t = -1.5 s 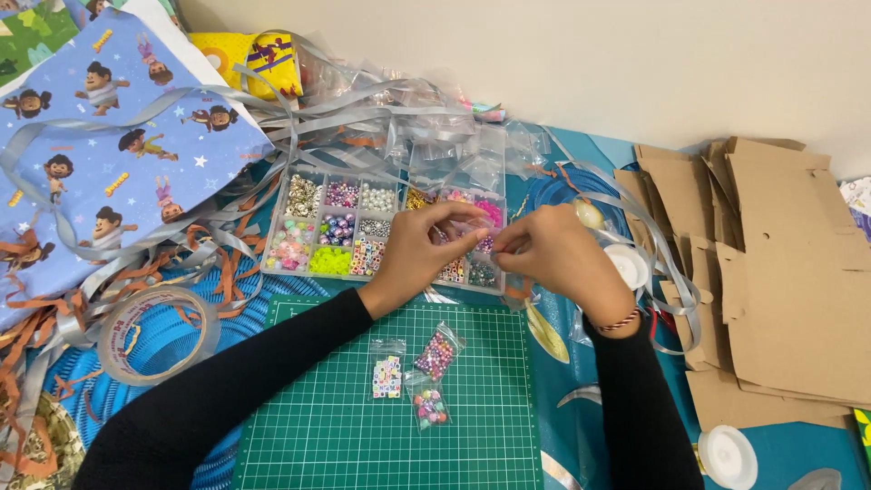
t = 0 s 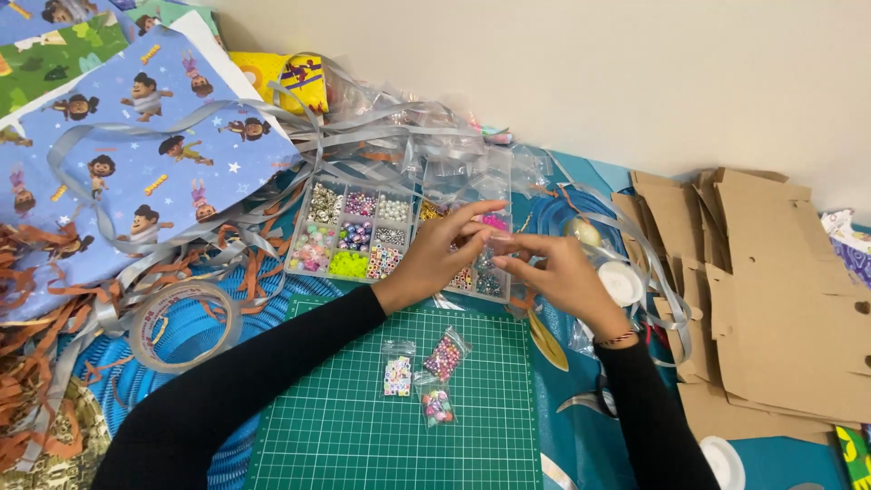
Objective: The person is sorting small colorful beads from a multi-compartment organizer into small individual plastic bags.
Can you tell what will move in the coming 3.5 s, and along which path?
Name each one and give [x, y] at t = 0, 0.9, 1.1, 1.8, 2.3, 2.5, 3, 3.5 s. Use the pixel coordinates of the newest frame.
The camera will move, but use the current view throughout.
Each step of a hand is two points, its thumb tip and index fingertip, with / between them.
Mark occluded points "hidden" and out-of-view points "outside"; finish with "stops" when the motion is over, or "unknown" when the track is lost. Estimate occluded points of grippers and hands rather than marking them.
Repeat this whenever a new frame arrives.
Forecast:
small clear plastic bag: [491, 245] [492, 251] [489, 252] [491, 250] [490, 251] [490, 249] [487, 260] [483, 267]
left hand: [486, 238]/[508, 202] [486, 248]/[489, 234] [485, 249]/[489, 236] [482, 245]/[487, 238] [478, 248]/[487, 244] [481, 248]/[484, 240] [484, 254]/[487, 256] [481, 259]/[486, 262]
right hand: [496, 263]/[492, 238] [495, 254]/[496, 239] [495, 257]/[496, 242] [503, 251]/[499, 248] [507, 247]/[499, 248] [503, 249]/[498, 252] [494, 252]/[486, 260] [489, 262]/[480, 273]

